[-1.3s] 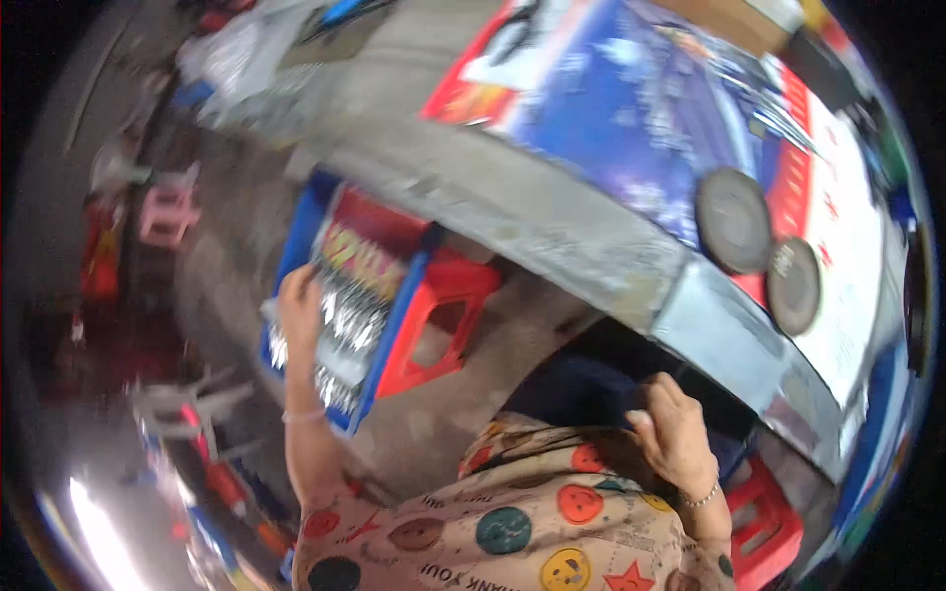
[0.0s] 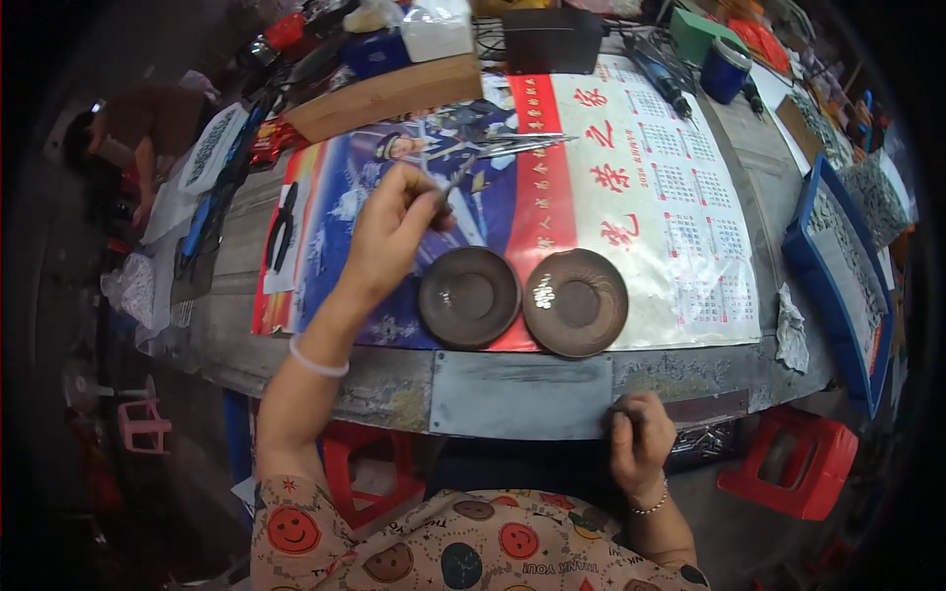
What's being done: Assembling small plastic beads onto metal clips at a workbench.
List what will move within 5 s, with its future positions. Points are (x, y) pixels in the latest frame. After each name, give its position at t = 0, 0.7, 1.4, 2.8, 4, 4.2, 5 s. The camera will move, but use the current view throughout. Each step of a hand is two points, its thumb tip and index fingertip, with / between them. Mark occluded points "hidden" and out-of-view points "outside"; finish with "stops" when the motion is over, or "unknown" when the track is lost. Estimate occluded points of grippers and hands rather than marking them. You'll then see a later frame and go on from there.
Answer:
silver metal clip: (455, 180) (449, 468) (456, 463) (527, 500) hidden hidden (496, 454)
left hand: (435, 199)/(437, 200) (439, 485)/(449, 453) (445, 475)/(463, 459) (513, 503)/(506, 488) (495, 493)/(495, 477) (493, 467)/(497, 449) (486, 459)/(498, 444)
right hand: (617, 418)/(622, 411) (481, 289)/(482, 280) (494, 286)/(502, 284) (521, 496)/(515, 483) (529, 499)/(498, 466) (519, 487)/(487, 458) (571, 287)/(577, 277)

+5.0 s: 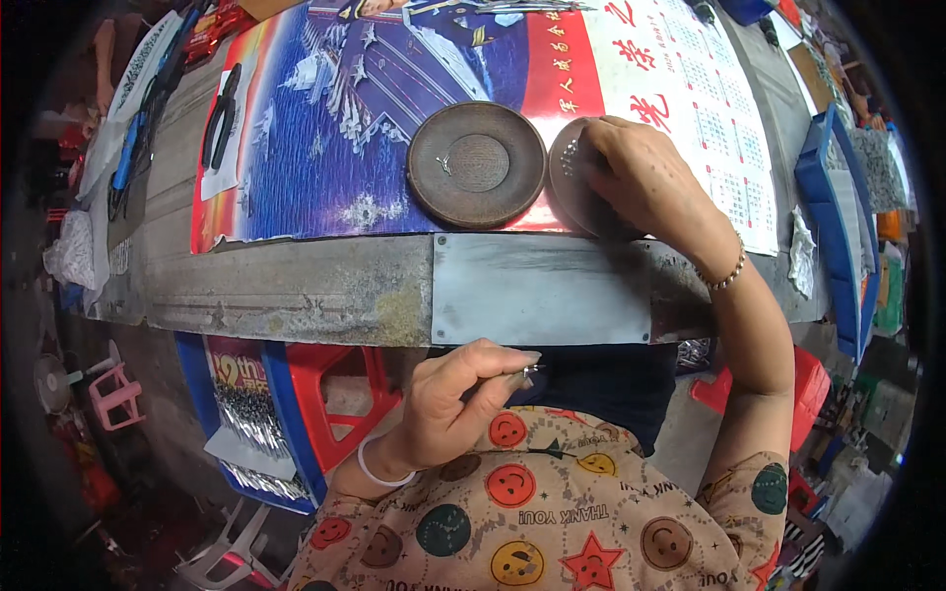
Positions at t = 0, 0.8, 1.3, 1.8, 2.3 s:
silver metal clip: (525, 372) (549, 368) (564, 365) (567, 376) (566, 400)
left hand: (512, 380)/(528, 358) (531, 389)/(548, 356) (551, 390)/(561, 356) (553, 401)/(566, 362) (555, 423)/(567, 396)
right hand: (597, 163)/(605, 152) (578, 376)/(581, 358) (572, 378)/(590, 367) (561, 388)/(586, 377) (569, 413)/(584, 401)

